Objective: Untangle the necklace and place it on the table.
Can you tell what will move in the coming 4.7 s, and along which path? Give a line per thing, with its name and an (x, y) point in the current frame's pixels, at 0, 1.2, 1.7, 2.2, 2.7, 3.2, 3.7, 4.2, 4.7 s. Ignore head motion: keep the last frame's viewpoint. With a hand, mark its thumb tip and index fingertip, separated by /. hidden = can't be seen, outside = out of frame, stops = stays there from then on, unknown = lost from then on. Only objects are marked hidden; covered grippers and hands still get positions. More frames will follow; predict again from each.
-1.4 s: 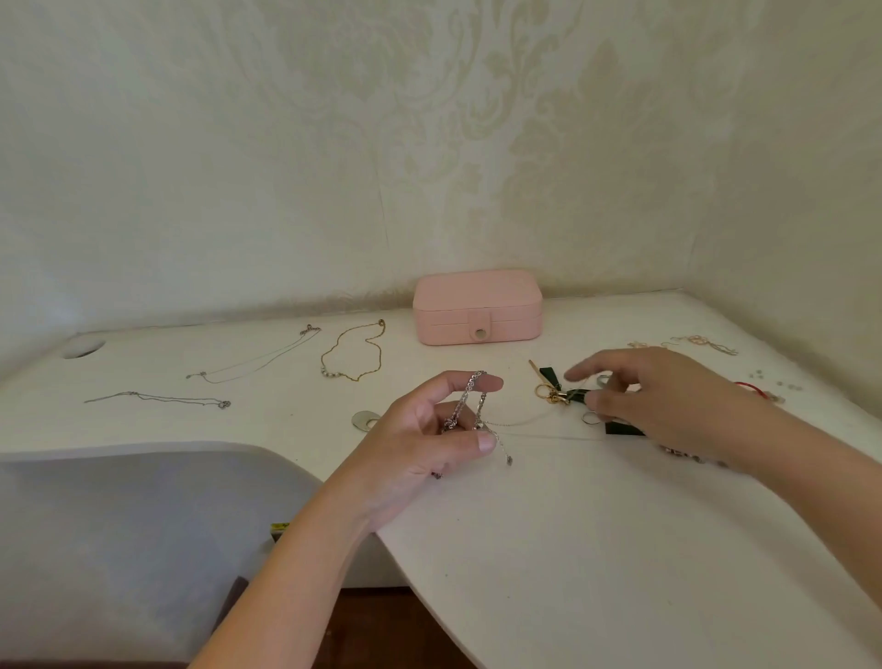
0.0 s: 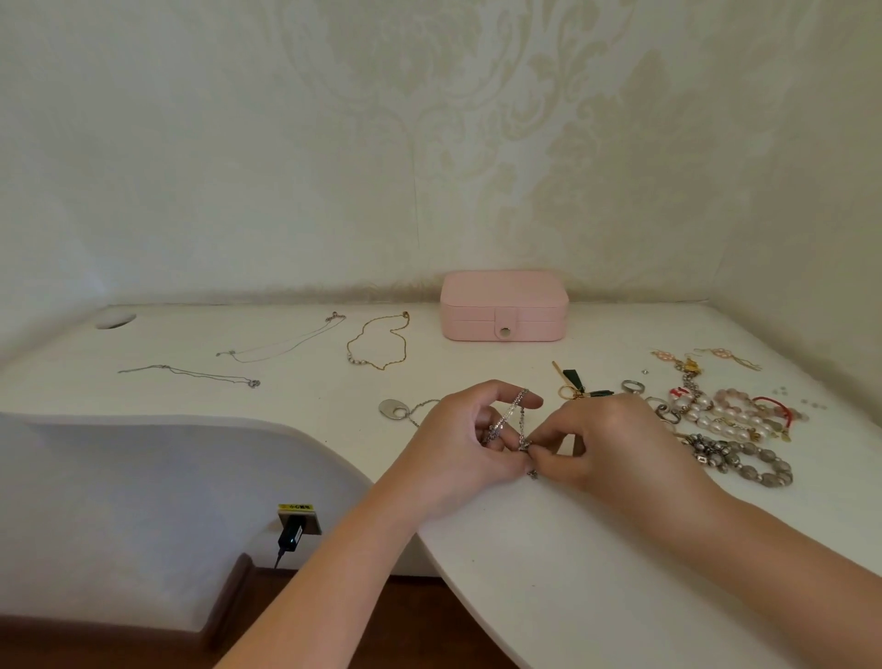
silver necklace with oval pendant: (506, 422) (503, 397) (492, 399) (474, 403) (477, 413) (464, 431) (533, 423) (541, 381) (496, 336)
thin silver chain necklace: (531, 465) (545, 449) (549, 432) (574, 426) (537, 440) (610, 431) (585, 463) stops
left hand: (533, 461)/(546, 407) (544, 425)/(540, 376) (520, 398)/(518, 364) (486, 389)/(483, 354) (479, 370)/(490, 369) (457, 368)/(482, 376) (563, 368)/(586, 391) (514, 400)/(533, 374) (422, 352)/(429, 367)
right hand: (526, 449)/(520, 455) (538, 429)/(544, 429) (585, 415)/(575, 416) (586, 368)/(582, 392) (544, 416)/(536, 437) (598, 376)/(606, 400) (549, 417)/(546, 421) (603, 316)/(594, 350) (589, 268)/(642, 260)

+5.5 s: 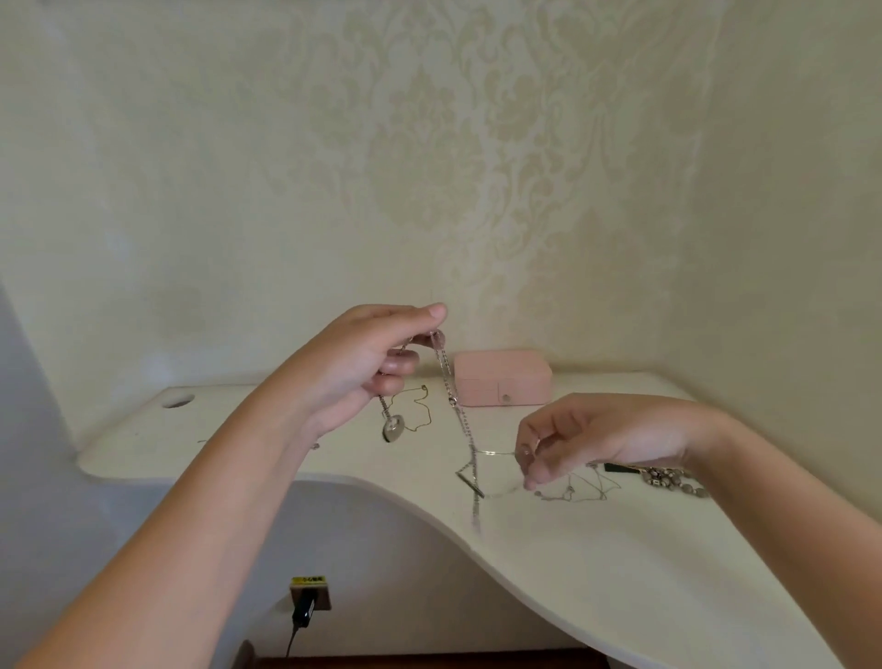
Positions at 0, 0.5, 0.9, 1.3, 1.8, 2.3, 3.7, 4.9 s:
silver necklace with oval pendant: (458, 411) (420, 481) (434, 456) (463, 465) (456, 439) (425, 504) (416, 522) (420, 508)
left hand: (448, 317)/(439, 338) (451, 343)/(434, 378) (351, 324)/(334, 358) (358, 409)/(353, 453) (375, 446)/(367, 459) (339, 491)/(340, 504) (423, 531)/(426, 549) (429, 512)/(432, 504)
right hand: (533, 483)/(527, 481) (422, 400)/(427, 409) (547, 435)/(574, 469) (591, 370)/(581, 360) (563, 363)/(543, 394) (455, 429)/(480, 467) (454, 476)/(447, 481) (423, 502)/(418, 501)

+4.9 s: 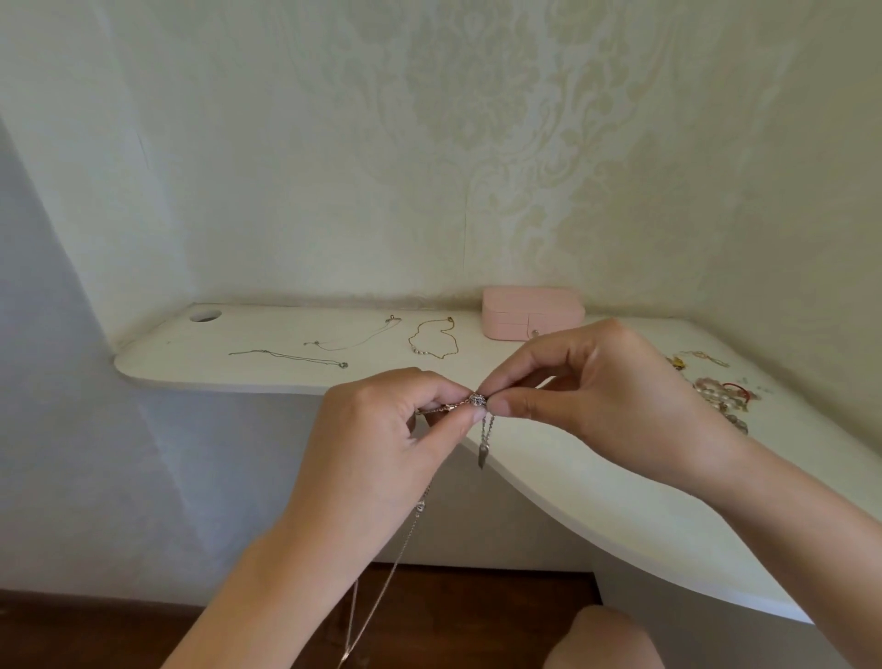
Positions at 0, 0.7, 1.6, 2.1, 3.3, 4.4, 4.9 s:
silver necklace with oval pendant: (475, 408) (472, 403) (479, 407) (489, 406) (477, 382) (457, 412) (452, 366)
left hand: (485, 412)/(486, 407) (498, 405)/(492, 395) (502, 423)/(498, 419) (502, 423)/(498, 423) (483, 375)/(468, 379) (438, 343)/(447, 358) (428, 333)/(447, 354)
right hand: (479, 402)/(475, 400) (490, 375)/(488, 387) (491, 375)/(488, 393) (494, 363)/(495, 384) (505, 341)/(489, 355) (465, 408)/(478, 431) (543, 328)/(542, 352)

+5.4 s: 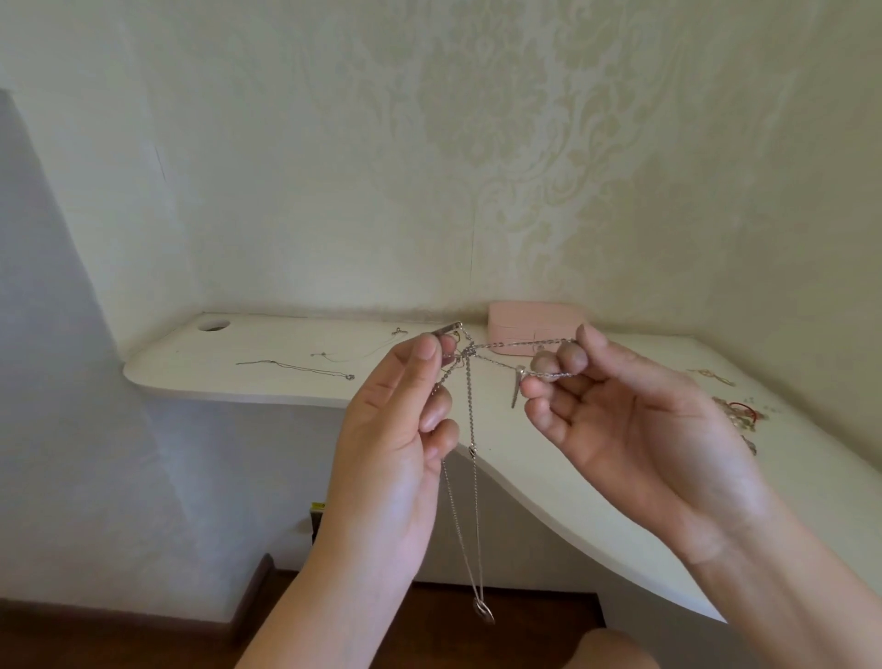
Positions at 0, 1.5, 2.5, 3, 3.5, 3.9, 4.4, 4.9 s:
silver necklace with oval pendant: (470, 372) (512, 386) (502, 399) (502, 396) (504, 422) (495, 398) (505, 382) (528, 397)
left hand: (435, 337)/(453, 343) (483, 356)/(512, 331) (499, 387)/(516, 355) (500, 370)/(507, 347) (511, 369)/(504, 369) (448, 356)/(489, 381) (473, 317)/(508, 402) (523, 404)/(503, 406)
right hand: (589, 340)/(594, 374) (613, 357)/(567, 299) (515, 390)/(492, 381) (508, 390)/(488, 370) (524, 367)/(499, 404) (556, 353)/(540, 352) (557, 366)/(519, 318) (527, 402)/(551, 289)

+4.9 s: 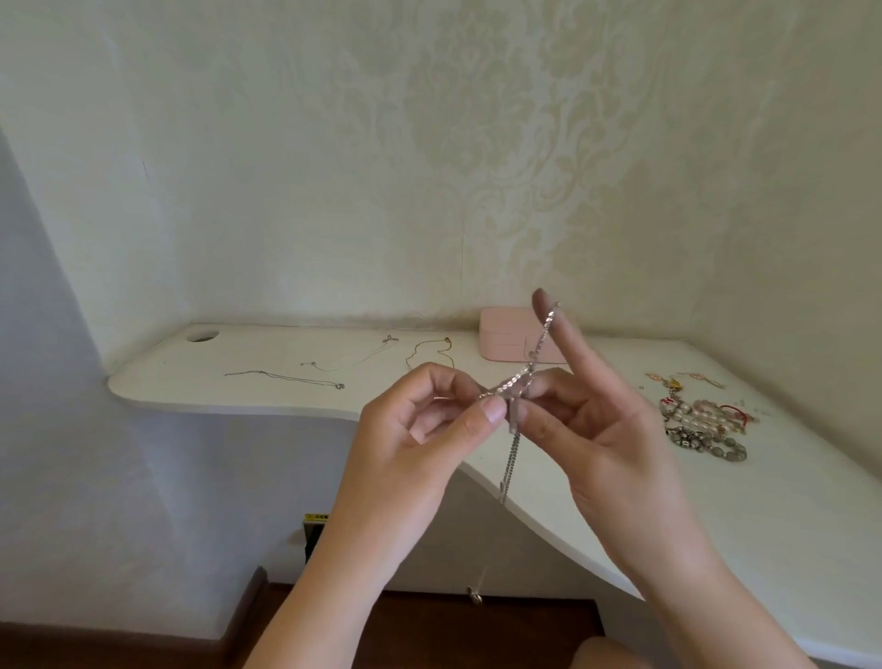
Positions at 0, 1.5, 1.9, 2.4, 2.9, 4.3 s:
silver necklace with oval pendant: (513, 407) (504, 406) (497, 422) (512, 422) (516, 439) (513, 470)
left hand: (507, 414)/(487, 416) (510, 392)/(506, 385) (498, 400)/(511, 421) (493, 392)/(508, 422) (509, 461)/(523, 439) (498, 417)/(523, 374)
right hand: (512, 412)/(535, 297) (494, 401)/(504, 270) (492, 403)/(495, 298) (513, 414)/(498, 320) (524, 423)/(501, 321) (519, 414)/(533, 409)

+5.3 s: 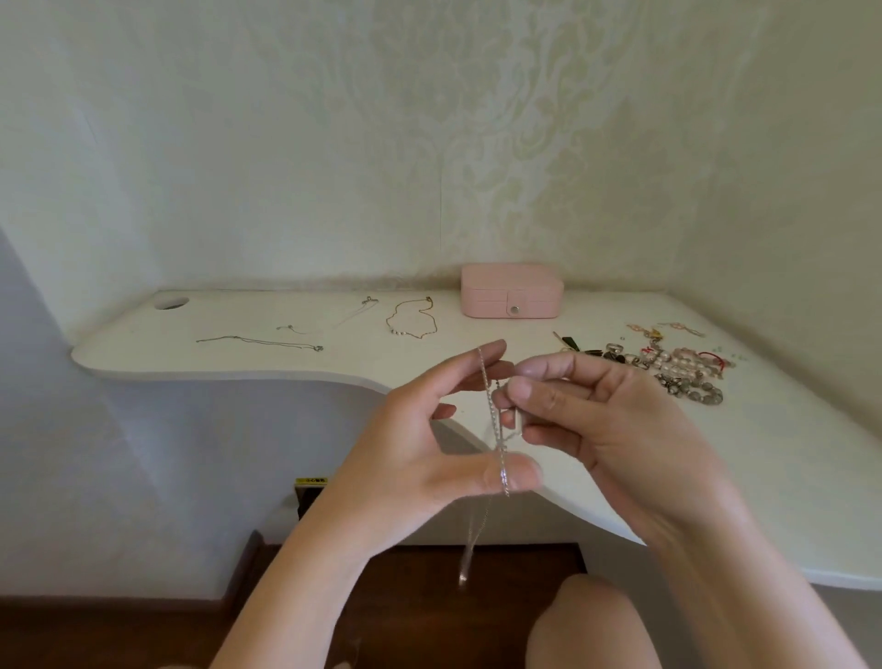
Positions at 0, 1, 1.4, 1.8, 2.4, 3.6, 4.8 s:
silver necklace with oval pendant: (498, 435) (491, 450) (519, 453) (490, 451) (563, 211) (501, 290) (495, 332)
left hand: (561, 497)/(518, 344) (562, 517)/(481, 309) (524, 421)/(456, 317) (460, 400)/(427, 386) (471, 467)/(478, 488) (497, 380)/(470, 350) (563, 426)/(558, 373)
right hand: (515, 396)/(511, 386) (492, 386)/(503, 428) (542, 303)/(544, 342) (469, 279)/(443, 308) outside (509, 154)/(496, 163) (598, 400)/(602, 395)

